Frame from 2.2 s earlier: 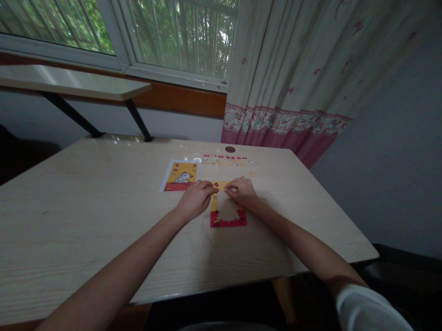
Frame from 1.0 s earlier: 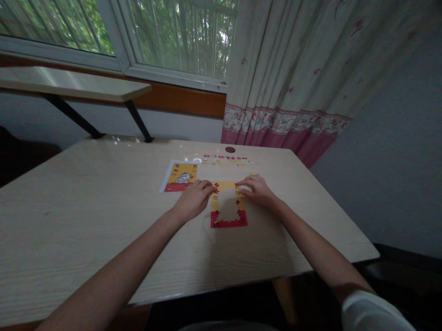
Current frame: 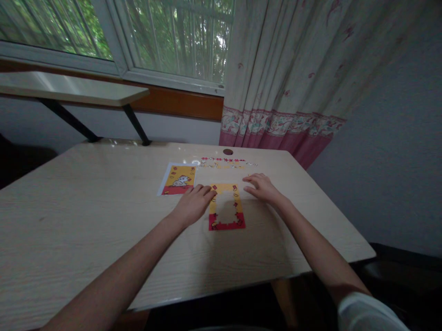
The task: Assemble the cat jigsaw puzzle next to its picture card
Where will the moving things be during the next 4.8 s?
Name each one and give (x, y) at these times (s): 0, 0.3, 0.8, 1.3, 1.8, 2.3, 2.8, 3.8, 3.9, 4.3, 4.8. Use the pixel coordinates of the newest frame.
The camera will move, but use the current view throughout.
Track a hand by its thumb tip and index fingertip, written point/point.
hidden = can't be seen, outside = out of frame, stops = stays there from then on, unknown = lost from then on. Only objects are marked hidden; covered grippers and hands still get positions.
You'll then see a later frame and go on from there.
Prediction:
yellow jigsaw piece: (249, 176) (249, 176) (250, 176) (249, 172) (244, 166) hidden hidden (245, 167) stops
yellow jigsaw piece: (239, 166) (239, 166) (239, 166) (239, 166) (239, 166) (239, 165) (239, 164) (235, 182) (231, 187) (226, 194) (225, 193)
left hand: (208, 198)/(215, 195) (207, 199)/(215, 195) (208, 199)/(216, 195) (208, 199)/(216, 195) (207, 199)/(215, 195) (207, 199)/(215, 195) (208, 199)/(216, 195) (211, 195)/(218, 193) (216, 194)/(221, 194) (222, 193)/(222, 196) (221, 193)/(221, 196)
right hand: (245, 189)/(243, 181) (255, 182)/(253, 178) (255, 183)/(253, 178) (253, 176)/(251, 173) (245, 166)/(243, 164) (240, 164)/(238, 163) (240, 164)/(239, 164) (236, 186)/(234, 183) (232, 190)/(231, 185) (228, 194)/(226, 188) (227, 196)/(226, 191)

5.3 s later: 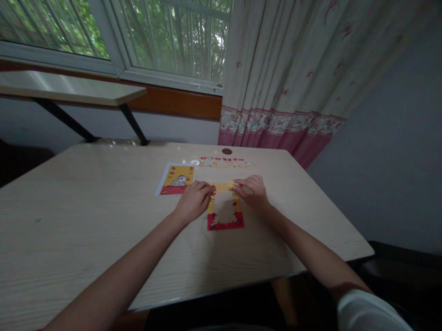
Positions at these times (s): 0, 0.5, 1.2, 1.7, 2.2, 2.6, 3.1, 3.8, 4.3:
yellow jigsaw piece: (231, 186) (223, 190) stops
left hand: (209, 193)/(216, 191) (209, 196)/(218, 194) (209, 196)/(218, 193) (210, 196)/(220, 194) (210, 196)/(220, 194) (211, 197)/(219, 195) (214, 199)/(223, 196) stops
right hand: (234, 187)/(233, 183) (226, 193)/(227, 190) (225, 193)/(224, 191) (224, 193)/(224, 194) (223, 193)/(224, 193) (223, 193)/(224, 193) (226, 192)/(225, 191) stops

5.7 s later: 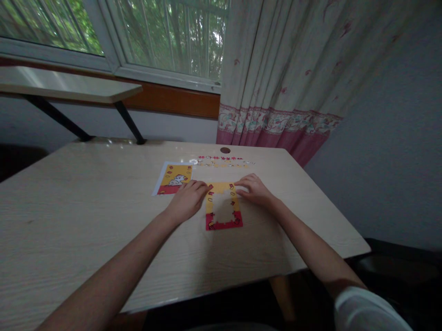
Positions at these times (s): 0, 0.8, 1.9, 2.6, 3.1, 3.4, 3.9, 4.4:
yellow jigsaw piece: (227, 165) (226, 166) (229, 181) (226, 186) (234, 181) (233, 183) (228, 190) (228, 190)
left hand: (204, 194)/(211, 189) (205, 196)/(212, 194) (224, 186)/(226, 181) (223, 189)/(223, 187) (214, 185)/(218, 181) (208, 186)/(214, 185) (212, 192)/(220, 191) (217, 195)/(225, 193)
right hand: (236, 191)/(233, 186) (229, 170)/(226, 168) (232, 182)/(231, 178) (230, 187)/(231, 187) (238, 181)/(237, 182) (236, 183)/(236, 184) (232, 190)/(232, 190) (232, 192)/(231, 191)

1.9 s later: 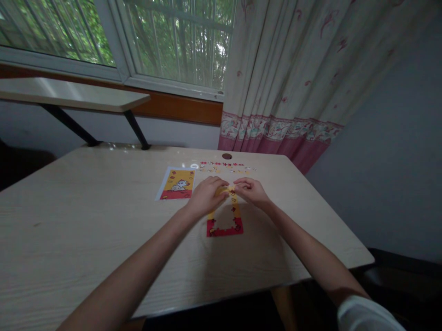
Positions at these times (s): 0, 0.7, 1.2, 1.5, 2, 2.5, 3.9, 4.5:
yellow jigsaw piece: (231, 187) (228, 193) (236, 187) (235, 189) (230, 196) stops
left hand: (227, 192)/(228, 187) (225, 195)/(225, 193) (216, 191)/(220, 187) (211, 191)/(216, 190) (214, 197)/(222, 196) (219, 200)/(226, 199) (214, 201)/(221, 199) (205, 203)/(212, 201)
right hand: (234, 188)/(233, 184) (232, 193)/(233, 193) (240, 187)/(239, 188) (238, 189)/(238, 190) (234, 196)/(234, 195) (234, 198)/(233, 197) stops

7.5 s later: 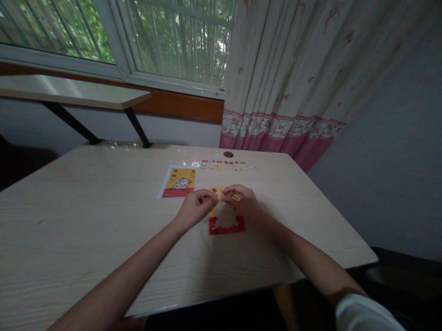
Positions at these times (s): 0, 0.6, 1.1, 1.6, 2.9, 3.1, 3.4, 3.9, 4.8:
yellow jigsaw piece with dark mark: (240, 169) (240, 169) (240, 169) (240, 169) (240, 169) (240, 169) (240, 169) (240, 169) (247, 181)
left hand: (216, 199)/(217, 201) (211, 197)/(215, 198) (204, 203)/(213, 200) (204, 204)/(213, 202) (206, 204)/(216, 202) (207, 205)/(219, 203) (207, 207)/(221, 203) (207, 206)/(220, 202) (206, 203)/(216, 199)
right hand: (221, 198)/(222, 195) (222, 199)/(222, 194) (221, 202)/(221, 197) (220, 202)/(218, 198) (240, 196)/(236, 188) (239, 202)/(235, 190) (238, 204)/(235, 192) (240, 200)/(237, 190) (250, 184)/(247, 183)

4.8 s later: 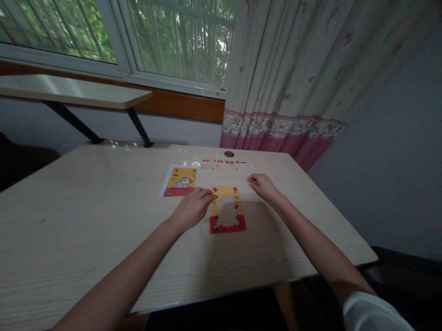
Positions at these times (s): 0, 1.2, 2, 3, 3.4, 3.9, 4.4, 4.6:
yellow jigsaw piece with dark mark: (248, 180) (225, 194) (231, 198) (227, 198) stops
left hand: (207, 202)/(217, 199) (216, 198)/(218, 201) (211, 200)/(217, 199) (210, 204)/(223, 199) stops
right hand: (251, 184)/(247, 183) (230, 195)/(229, 195) (231, 198)/(232, 197) (230, 203)/(228, 201) (238, 196)/(234, 193) (239, 198)/(237, 192) stops

